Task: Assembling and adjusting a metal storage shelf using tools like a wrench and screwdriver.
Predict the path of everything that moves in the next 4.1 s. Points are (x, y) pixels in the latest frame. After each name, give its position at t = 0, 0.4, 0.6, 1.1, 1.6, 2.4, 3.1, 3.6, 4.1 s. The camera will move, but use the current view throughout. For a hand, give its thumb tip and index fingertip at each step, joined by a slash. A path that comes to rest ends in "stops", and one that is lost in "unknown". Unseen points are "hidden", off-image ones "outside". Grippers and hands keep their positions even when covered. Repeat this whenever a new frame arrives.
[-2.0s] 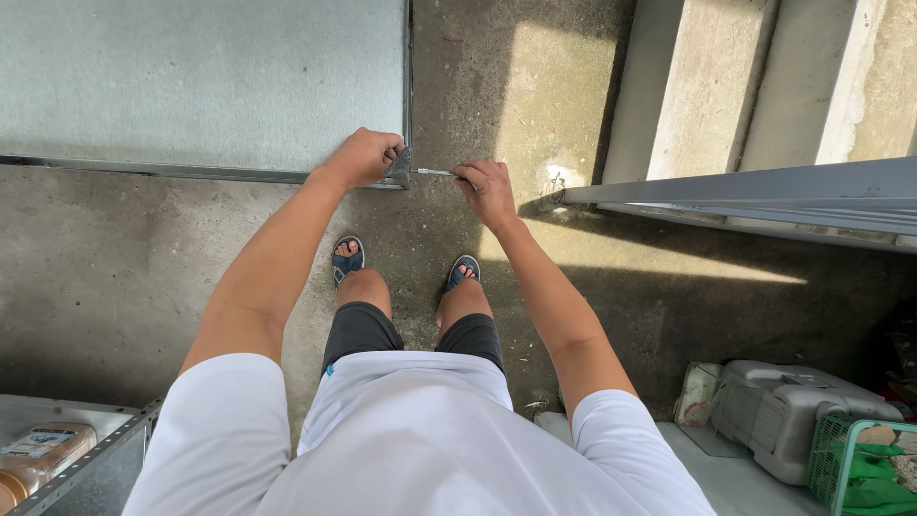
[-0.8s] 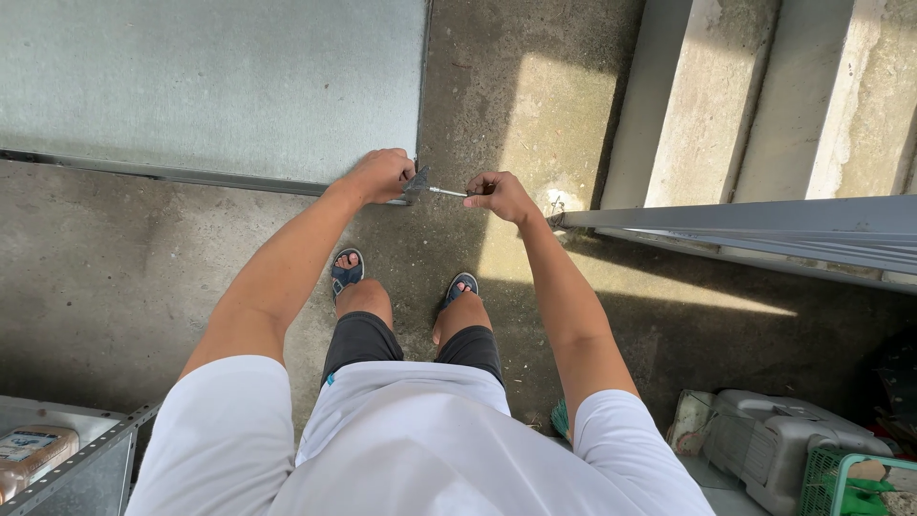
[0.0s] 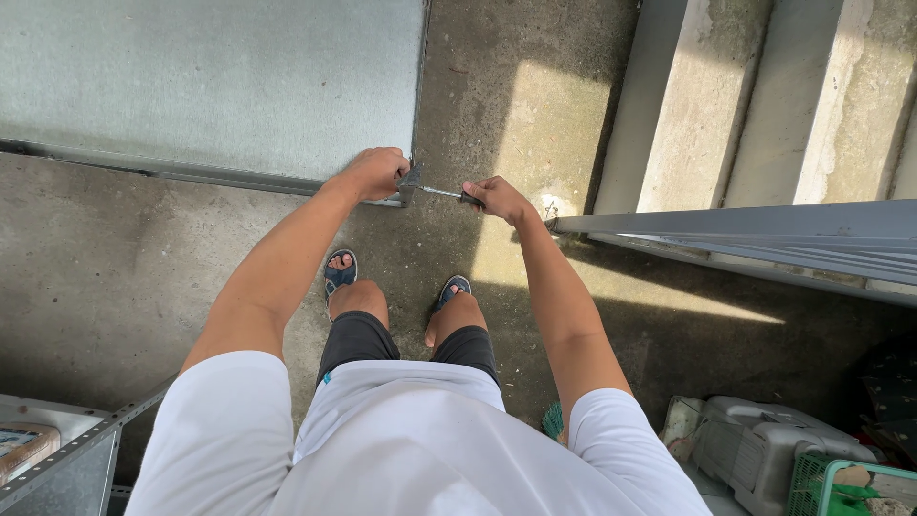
black-handled screwdriver: (456, 195) (454, 194) (452, 193) (453, 193) (489, 197) (236, 323) outside outside outside
left hand: (391, 186)/(397, 185) (388, 185)/(393, 183) (393, 184)/(397, 182) (400, 180)/(397, 183) (329, 168)/(334, 146) (122, 344)/(71, 315) outside outside outside
right hand: (459, 188)/(462, 200) (458, 189)/(461, 201) (459, 182)/(460, 202) (453, 186)/(460, 195) (500, 196)/(490, 219) (237, 334)/(235, 331) outside outside outside

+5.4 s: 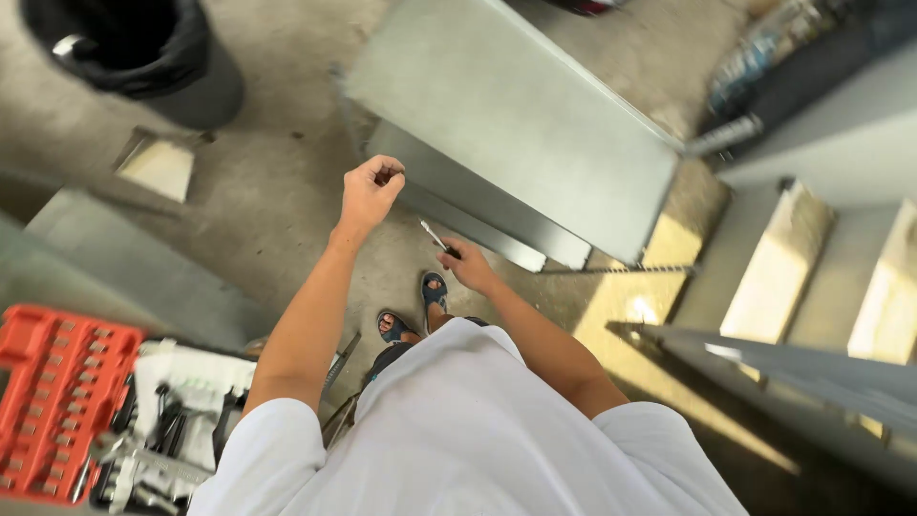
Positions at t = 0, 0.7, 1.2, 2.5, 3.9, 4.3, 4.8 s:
black-handled screwdriver: (441, 242) (664, 357) (745, 248) (708, 162) stops
left hand: (398, 174)/(400, 168) (655, 254)/(655, 251) (678, 184)/(677, 180) (682, 144)/(683, 140) (675, 148)/(672, 145) (674, 149)/(673, 146) (681, 147)/(680, 145)
right hand: (440, 252)/(438, 237) (657, 369)/(658, 358) (741, 256)/(747, 252) (710, 171)/(712, 162) (709, 168)/(703, 169) (706, 168)/(702, 168) (708, 163)/(706, 159)

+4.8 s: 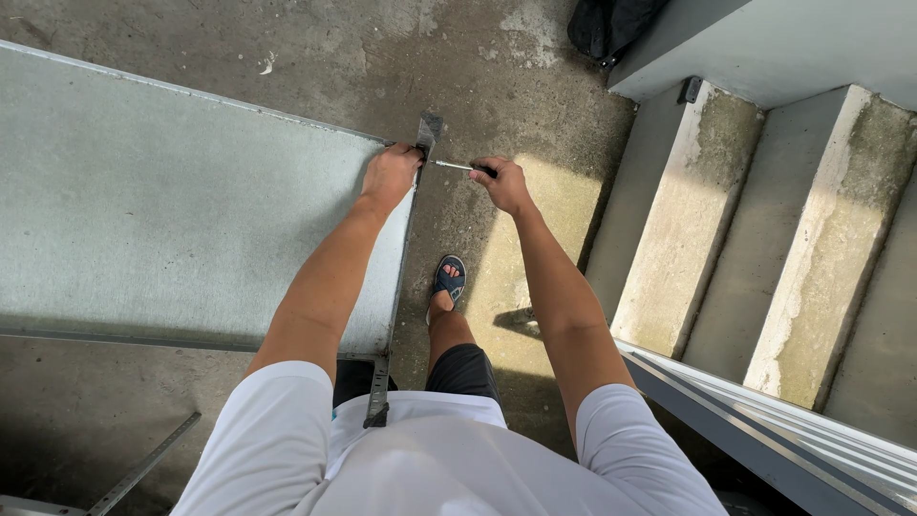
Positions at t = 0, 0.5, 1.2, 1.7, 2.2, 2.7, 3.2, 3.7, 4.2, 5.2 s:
black-handled screwdriver: (468, 168) (470, 168) (466, 171) (476, 201) (368, 267) (323, 351) (234, 346) (184, 293) (295, 354) (304, 451)
grey metal shelf unit: (160, 215) (160, 215) (160, 215) (160, 215) (160, 215) (160, 215) (160, 215) (186, 173) (159, 178) (319, 228)
left hand: (417, 162)/(418, 157) (419, 163)/(419, 158) (417, 160)/(417, 155) (375, 208)/(374, 192) (155, 425)/(126, 414) (101, 401)/(85, 383) outside outside outside outside
right hand: (470, 173)/(473, 162) (474, 165)/(477, 173) (469, 161)/(473, 183) (475, 206)/(481, 209) (367, 287)/(373, 285) (320, 378)/(327, 362) (220, 375)/(242, 358) (167, 312)/(190, 307) (279, 341)/(299, 326) (307, 437)/(335, 433)

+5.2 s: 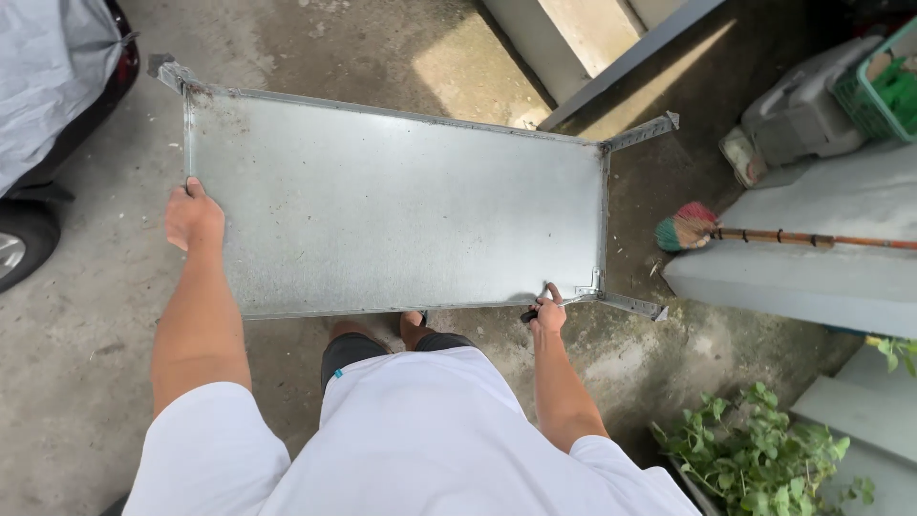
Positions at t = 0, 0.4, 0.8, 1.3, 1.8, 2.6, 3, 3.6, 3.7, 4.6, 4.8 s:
black-handled screwdriver: (547, 307) (559, 342) (575, 344) (484, 206) (429, 110) (399, 111) (422, 80) outside outside outside (472, 2)
grey metal shelf unit: (401, 208) (496, 190) (512, 182) (500, 174) stops
left hand: (189, 180)/(194, 197) (360, 65)/(352, 78) (394, 43)/(383, 48) (329, 80)/(331, 86) (332, 90)/(335, 96) (283, 17)/(292, 19) outside outside stops
right hand: (540, 299)/(549, 281) (566, 335)/(581, 324) (565, 343)/(571, 337) (476, 205)/(483, 192) (422, 131)/(429, 116) (382, 122)/(396, 121) (402, 77)/(402, 86) outside outside outside outside/(460, 1)

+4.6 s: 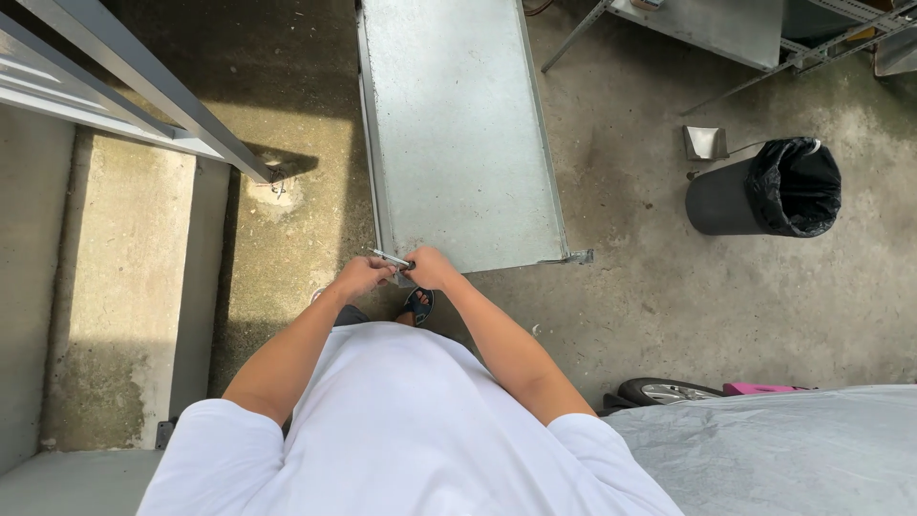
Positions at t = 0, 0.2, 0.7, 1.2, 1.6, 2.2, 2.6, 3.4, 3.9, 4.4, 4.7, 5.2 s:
black-handled screwdriver: (396, 259) (396, 260) (399, 254) (407, 249) (407, 249) (403, 253) (404, 257) (408, 257) (404, 257) (422, 257) (424, 264) (413, 270)
left hand: (394, 268)/(393, 270) (394, 273)/(395, 275) (393, 259)/(401, 267) (401, 266)/(407, 264) (401, 272)/(410, 267) (401, 273)/(409, 266) (401, 274)/(411, 267) (399, 270)/(407, 264) (403, 260)/(411, 256) (404, 262)/(409, 262) (405, 263)/(409, 257) (400, 278)/(402, 275)
right hand: (403, 274)/(402, 268) (404, 278)/(402, 268) (403, 274)/(404, 268) (413, 268)/(411, 266) (417, 267)/(414, 266) (414, 267)/(413, 264) (418, 270)/(413, 266) (419, 268)/(418, 265) (418, 273)/(410, 266) (436, 274)/(435, 269) (431, 285)/(422, 277) (419, 287)/(416, 277)

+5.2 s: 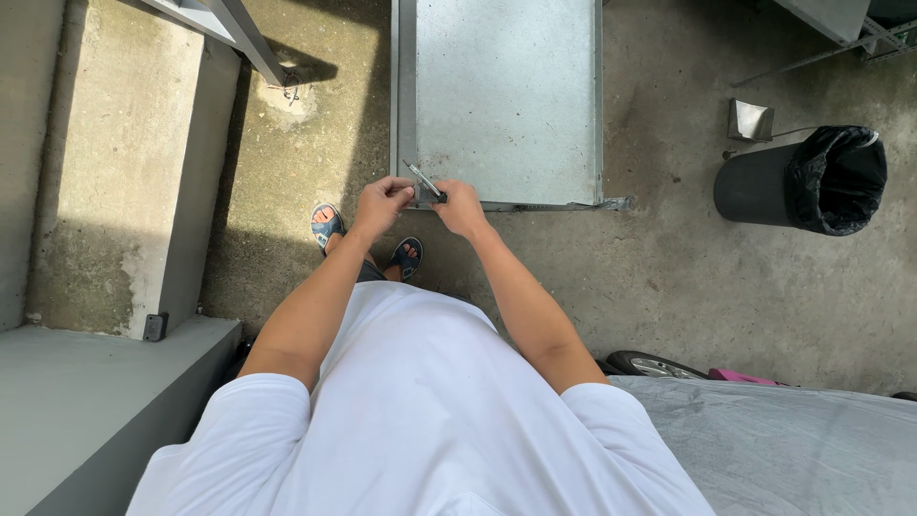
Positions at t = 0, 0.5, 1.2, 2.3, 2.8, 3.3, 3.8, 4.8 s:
black-handled screwdriver: (427, 183) (428, 186) (431, 190) (438, 197) (425, 186) (480, 214) (466, 255) (438, 221)
left hand: (412, 191)/(414, 189) (412, 193)/(411, 196) (411, 195)/(412, 195) (428, 169)/(419, 159) (418, 176)/(419, 164) (468, 214)/(468, 210) (455, 211)/(454, 213) (462, 193)/(476, 195)
right hand: (431, 204)/(429, 193) (434, 205)/(433, 199) (434, 205)/(430, 198) (437, 207)/(432, 198) (398, 205)/(422, 190) (462, 231)/(474, 223) (458, 230)/(477, 244) (456, 222)/(457, 218)

